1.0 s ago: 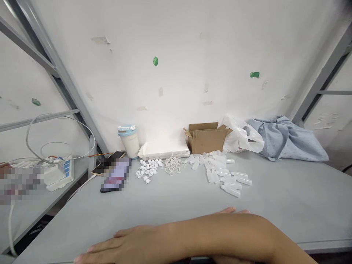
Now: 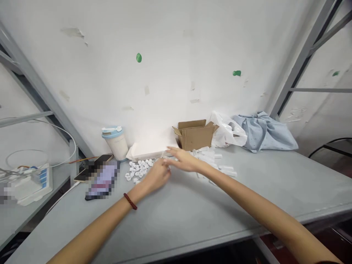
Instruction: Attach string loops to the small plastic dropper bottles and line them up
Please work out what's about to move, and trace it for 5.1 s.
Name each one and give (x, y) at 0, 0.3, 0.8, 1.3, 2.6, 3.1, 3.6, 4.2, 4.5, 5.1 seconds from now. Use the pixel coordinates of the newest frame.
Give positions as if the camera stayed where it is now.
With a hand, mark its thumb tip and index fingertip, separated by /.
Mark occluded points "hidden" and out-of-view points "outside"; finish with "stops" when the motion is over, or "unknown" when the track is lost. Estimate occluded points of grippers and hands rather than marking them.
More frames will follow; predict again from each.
translucent plastic dropper bottle: hidden hidden hidden (202, 173) (174, 178) (173, 173) (169, 181) (168, 188) (170, 181) (171, 181)
white string loop: hidden hidden hidden hidden (167, 174) (167, 170) (162, 176) (159, 182) (161, 169) (168, 178)
left hand: (174, 166)/(176, 162) (155, 167)/(157, 169) (158, 171)/(159, 173) (160, 169)/(160, 173) (166, 176)/(171, 173) (166, 174)/(170, 171) (162, 171)/(164, 174) (159, 169)/(162, 169) (162, 170)/(163, 168) (169, 177)/(169, 185)
right hand: (166, 160)/(164, 155) (190, 157)/(188, 154) (220, 181)/(221, 179) (201, 174)/(204, 174) (172, 181)/(170, 177) (172, 179)/(170, 169) (170, 188)/(167, 181) (169, 195)/(166, 189) (171, 186)/(168, 181) (170, 185)/(168, 180)

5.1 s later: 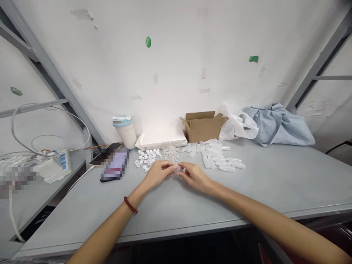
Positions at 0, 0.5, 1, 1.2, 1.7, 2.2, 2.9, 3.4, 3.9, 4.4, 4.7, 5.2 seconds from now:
translucent plastic dropper bottle: (179, 169) (180, 171) (161, 170) (156, 174) (153, 176) hidden hidden hidden hidden hidden hidden hidden
translucent plastic dropper bottle: (193, 153) (193, 153) (193, 153) (193, 153) (193, 153) (193, 153) (193, 153) (193, 154) (182, 162) (179, 161) stops
white string loop: (176, 166) (180, 167) (161, 165) (157, 169) hidden hidden hidden hidden hidden hidden hidden hidden
white string loop: hidden hidden hidden hidden hidden hidden hidden hidden (164, 157) (167, 159) (171, 159) (173, 160)
left hand: (178, 166)/(177, 174) (182, 178)/(185, 165) (164, 178)/(164, 164) (158, 183)/(158, 170) (154, 185)/(157, 174) (172, 168)/(176, 167) (167, 168)/(171, 172) (166, 161)/(168, 161) (163, 159)/(164, 159) (166, 162)/(167, 161) (169, 165)/(172, 161) (173, 166)/(176, 160)
right hand: (178, 173)/(176, 168) (178, 165)/(179, 167) (177, 168)/(178, 172) (181, 163)/(182, 167) (187, 156)/(187, 161) (201, 152)/(198, 153) (193, 159)/(191, 153) (196, 154)/(194, 153) (183, 165)/(182, 159) (181, 167)/(178, 158) stops

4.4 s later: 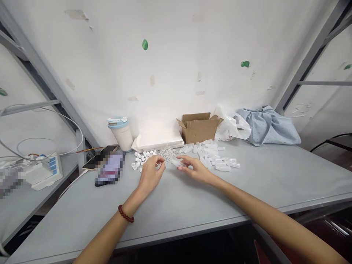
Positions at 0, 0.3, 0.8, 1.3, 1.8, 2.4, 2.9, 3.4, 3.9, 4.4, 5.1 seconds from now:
translucent plastic dropper bottle: (177, 162) (176, 161) (176, 162) (178, 163) (177, 164) (177, 169) (177, 168) (177, 167) (173, 173) (155, 176) (154, 180)
white string loop: (164, 160) (169, 160) (171, 161) (174, 162) (172, 163) (173, 166) (173, 164) (176, 164) (172, 168) (155, 171) hidden
left hand: (163, 163)/(165, 162) (167, 166)/(170, 162) (171, 167)/(174, 161) (173, 168)/(177, 164) (172, 164)/(173, 164) (175, 166)/(177, 171) (176, 167)/(178, 167) (177, 173)/(179, 163) (177, 179)/(176, 167) (158, 184)/(157, 173) (164, 175)/(163, 169)
right hand: (179, 168)/(175, 159) (180, 166)/(174, 157) (180, 166)/(175, 158) (179, 166)/(174, 158) (179, 169)/(174, 162) (178, 175)/(173, 166) (176, 175)/(172, 165) (176, 170)/(177, 167) (174, 172)/(176, 170) (180, 163)/(181, 165) (182, 163)/(181, 164)

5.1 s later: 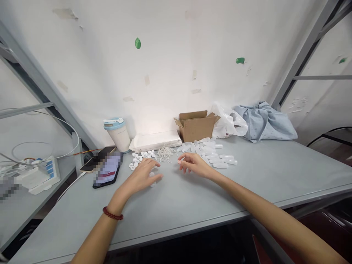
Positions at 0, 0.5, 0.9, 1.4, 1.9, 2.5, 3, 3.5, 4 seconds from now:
translucent plastic dropper bottle: (186, 148) (186, 148) (186, 149) (186, 150) (184, 151) (174, 163) (173, 164) (173, 162) (173, 168)
white string loop: hidden hidden hidden (163, 157) (166, 161) (169, 158) (171, 160) (171, 158) (174, 163)
left hand: (162, 175)/(161, 169) (163, 166)/(164, 167) (163, 164)/(165, 164) (161, 160)/(165, 156) (165, 161)/(166, 161) (168, 159)/(166, 160) (170, 161)/(170, 160) (170, 165)/(170, 157) (173, 172)/(177, 163)
right hand: (179, 162)/(179, 163) (194, 150)/(190, 148) (193, 151)/(183, 150) (195, 153)/(186, 155) (188, 156)/(184, 155) (175, 168)/(170, 162) (175, 169)/(168, 159) (175, 168)/(172, 160) (173, 170)/(172, 160)

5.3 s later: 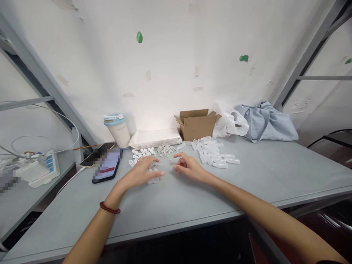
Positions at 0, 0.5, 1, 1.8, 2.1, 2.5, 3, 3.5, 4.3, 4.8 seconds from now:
translucent plastic dropper bottle: (181, 146) (181, 146) (180, 147) (180, 147) (176, 152) (170, 165) (170, 166) (172, 167) (170, 166) (172, 164)
white string loop: hidden hidden (155, 151) (158, 151) (164, 157) (169, 161) (168, 163) (170, 163) (169, 162) (172, 159)
left hand: (160, 172)/(160, 163) (160, 157)/(159, 163) (157, 151)/(157, 150) (158, 153)/(159, 152) (163, 156)/(162, 155) (171, 164)/(170, 163) (171, 164)/(171, 166) (172, 168)/(173, 169) (171, 165)/(173, 162) (174, 171)/(176, 158)
right hand: (174, 166)/(172, 159) (189, 151)/(185, 147) (188, 153)/(178, 149) (192, 153)/(183, 152) (183, 158)/(177, 152) (173, 169)/(170, 161) (172, 171)/(170, 166) (172, 171)/(172, 169) (170, 172)/(171, 166) (173, 165)/(173, 160)

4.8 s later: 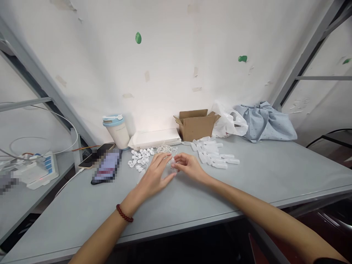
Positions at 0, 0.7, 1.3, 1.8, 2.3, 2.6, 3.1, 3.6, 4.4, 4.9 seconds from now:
translucent plastic dropper bottle: (171, 164) (160, 173) (159, 176) stops
translucent plastic dropper bottle: (194, 147) (194, 147) (194, 147) (194, 147) (194, 147) (194, 147) (194, 147) (192, 149) (186, 152) (172, 166)
white string loop: (172, 159) (159, 167) hidden hidden hidden hidden hidden hidden hidden hidden
left hand: (173, 172)/(176, 158) (163, 180)/(163, 167) (159, 182)/(165, 173) (164, 167)/(167, 162) (158, 161)/(163, 157) (158, 163)/(163, 157) (165, 164)/(168, 159) (165, 163)/(164, 166) (166, 160)/(165, 162) (170, 163)/(170, 163)
right hand: (172, 165)/(173, 160) (173, 162)/(175, 160) (173, 162)/(175, 162) (170, 174)/(166, 167) (171, 172)/(169, 169) (175, 163)/(170, 162) (177, 164)/(171, 161) (190, 151)/(186, 146) (187, 157)/(185, 151) (173, 173)/(172, 165)

